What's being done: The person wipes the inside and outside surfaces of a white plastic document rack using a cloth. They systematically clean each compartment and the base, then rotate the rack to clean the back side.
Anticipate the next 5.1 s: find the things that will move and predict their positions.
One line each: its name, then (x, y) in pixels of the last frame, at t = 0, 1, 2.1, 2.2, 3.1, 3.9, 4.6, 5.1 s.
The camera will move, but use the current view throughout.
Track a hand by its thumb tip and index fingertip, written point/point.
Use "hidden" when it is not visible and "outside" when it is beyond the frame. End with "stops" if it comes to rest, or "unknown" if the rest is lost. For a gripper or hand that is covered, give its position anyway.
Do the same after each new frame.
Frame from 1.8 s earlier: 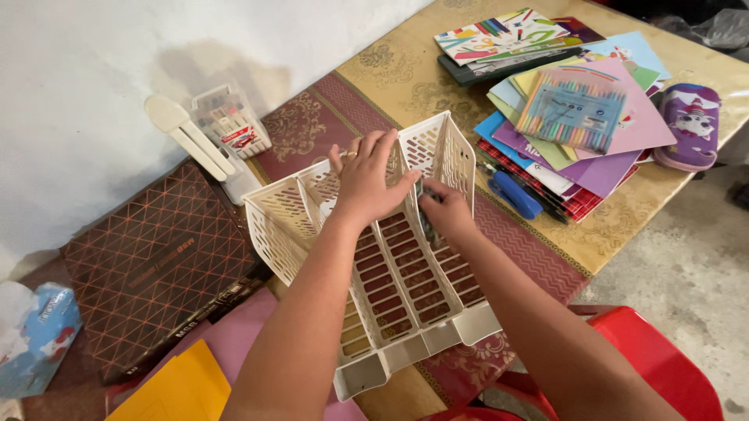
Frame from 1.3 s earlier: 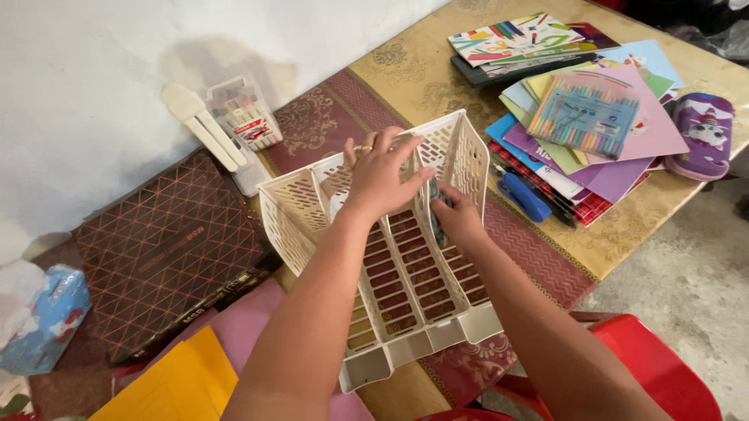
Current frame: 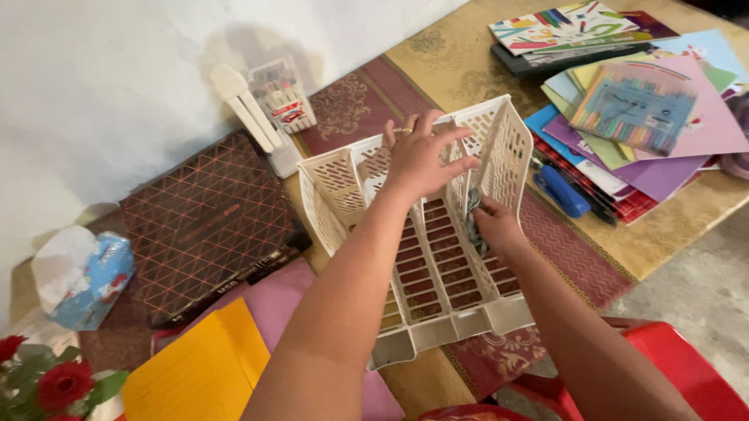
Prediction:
grey-green cloth: (475, 222) (484, 242) (498, 270) (499, 271) (479, 223) (475, 195) (471, 189) (476, 210)
left hand: (479, 167)/(470, 136) (482, 163)/(473, 134) (480, 159)/(468, 132) (481, 159)/(469, 131) (479, 160)/(470, 132) (476, 158)/(468, 134) (460, 160)/(460, 133) (472, 158)/(466, 124)
right hand: (475, 210)/(471, 203) (483, 231)/(480, 223) (484, 264)/(479, 263) (486, 264)/(480, 267) (481, 227)/(481, 211) (454, 215)/(454, 201) (458, 215)/(459, 206) (479, 243)/(467, 228)

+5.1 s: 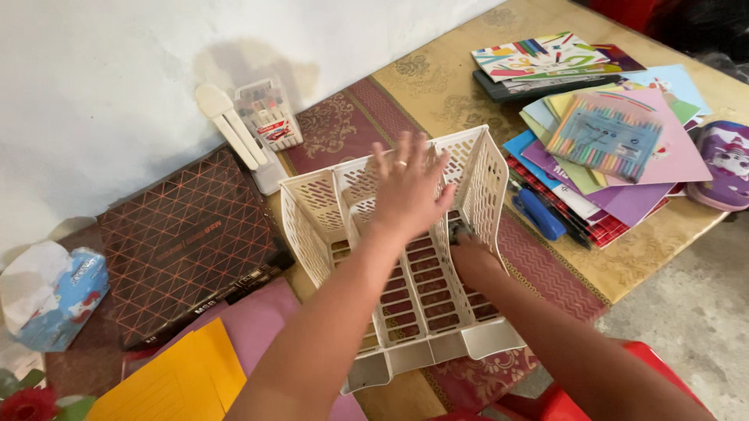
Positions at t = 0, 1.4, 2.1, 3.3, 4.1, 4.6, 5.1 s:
white plastic document rack: (398, 251) (397, 235) (393, 235) (388, 238) (384, 240) (388, 243) (390, 239)
grey-green cloth: (460, 232) (473, 231) (474, 253) (476, 288) (473, 304) (472, 304) (517, 279)
left hand: (453, 185)/(447, 152) (462, 257)/(470, 226) (462, 261)/(464, 223) stops
right hand: (463, 265)/(451, 250) (457, 266)/(448, 250) (468, 281)/(463, 267) (472, 307)/(471, 298) (482, 329)/(477, 303) (487, 327)/(476, 305) (521, 309)/(521, 283)

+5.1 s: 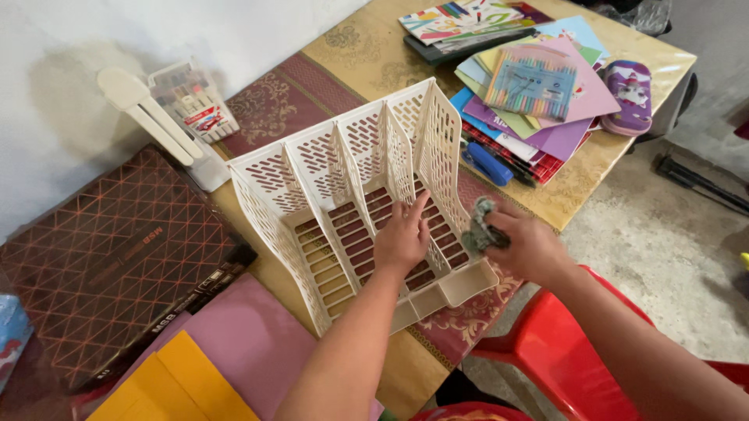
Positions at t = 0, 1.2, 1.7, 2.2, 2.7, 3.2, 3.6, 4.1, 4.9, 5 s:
grey-green cloth: (481, 228) (449, 121) (450, 141) (460, 143) (456, 142) (439, 112) (435, 127) (419, 129) (419, 145) (420, 153)
left hand: (422, 222)/(425, 190) (424, 227)/(423, 189) (424, 224)/(422, 186) (431, 213)/(423, 184) (468, 179)/(444, 144) (449, 125)/(412, 110) (436, 134)/(427, 127) (431, 140)/(412, 134) (426, 154)/(422, 142) (427, 163)/(426, 151)
right hand: (490, 255)/(485, 231) (451, 138)/(466, 109) (446, 151)/(462, 127) (463, 152)/(486, 121) (485, 112)/(465, 114) (485, 114)/(448, 117) (485, 120)/(450, 121) (443, 137)/(434, 122) stops

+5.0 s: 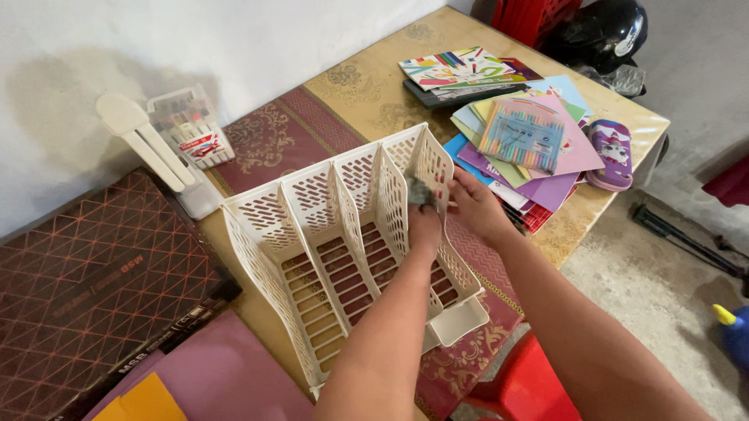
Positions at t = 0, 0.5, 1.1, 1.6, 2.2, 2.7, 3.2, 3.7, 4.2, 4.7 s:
grey-green cloth: (421, 193) (440, 141) (421, 206) (419, 180) (413, 209) (433, 174) (426, 214) (421, 232) (450, 256) (453, 265)
left hand: (428, 203)/(427, 191) (441, 162)/(429, 135) (431, 210)/(423, 198) (425, 187)/(429, 178) (419, 214)/(420, 216) (442, 188)/(436, 165) (440, 222)/(428, 201) (437, 231)/(437, 219) (466, 251)/(459, 248) (464, 252)/(467, 261)

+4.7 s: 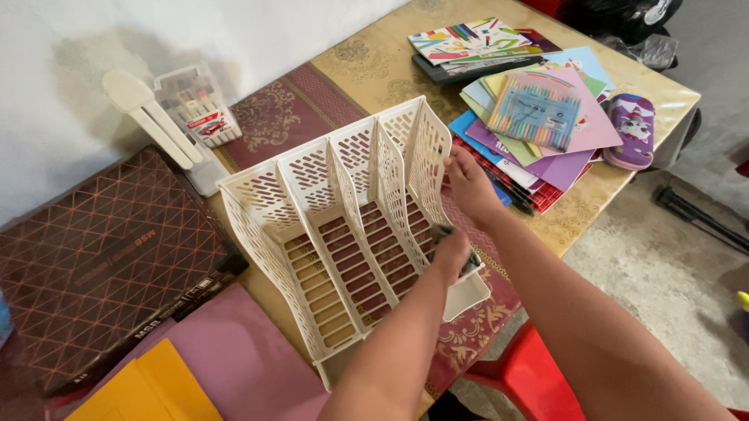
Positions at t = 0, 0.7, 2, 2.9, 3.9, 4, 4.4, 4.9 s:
white plastic document rack: (349, 229) (346, 230) (358, 224) (351, 229) (355, 210) (354, 210) (355, 212) (349, 216)
grey-green cloth: (454, 246) (450, 246) (480, 285) (450, 216) (455, 287) (446, 291) (459, 294) (462, 298)
left hand: (465, 233)/(469, 241) (484, 274)/(468, 265) (469, 300)/(468, 280) (434, 266)/(408, 238) (423, 283)/(424, 281) (424, 283)/(425, 280) (423, 284)/(423, 282) (408, 292)/(412, 287)
right hand: (447, 159)/(437, 150) (449, 158)/(438, 150) (463, 157)/(451, 150) (452, 226)/(454, 196) (449, 307)/(461, 313) (443, 322)/(449, 309) (451, 306)/(464, 287) (465, 298)/(484, 278)

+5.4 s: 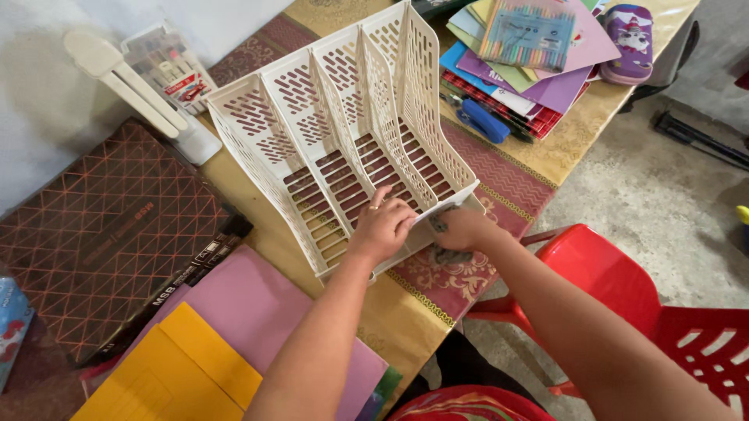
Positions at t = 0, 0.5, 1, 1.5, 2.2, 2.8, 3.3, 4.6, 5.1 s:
grey-green cloth: (446, 239) (454, 232) (444, 239) (459, 229) (458, 234) (448, 233) (435, 233) (422, 258) (437, 226)
left hand: (411, 221)/(412, 219) (410, 222)/(410, 221) (408, 221)/(409, 219) (412, 221)/(412, 221) (413, 222)/(413, 225) (413, 222)/(413, 221) (413, 222)/(415, 220) (490, 392)/(491, 388) (430, 257)/(430, 262)
right hand: (431, 232)/(441, 224) (451, 231)/(461, 217) (437, 231)/(432, 212) (461, 237)/(458, 202) (458, 239)/(467, 221) (449, 241)/(449, 214) (431, 236)/(443, 220) (415, 261)/(420, 237) (421, 261)/(429, 260)

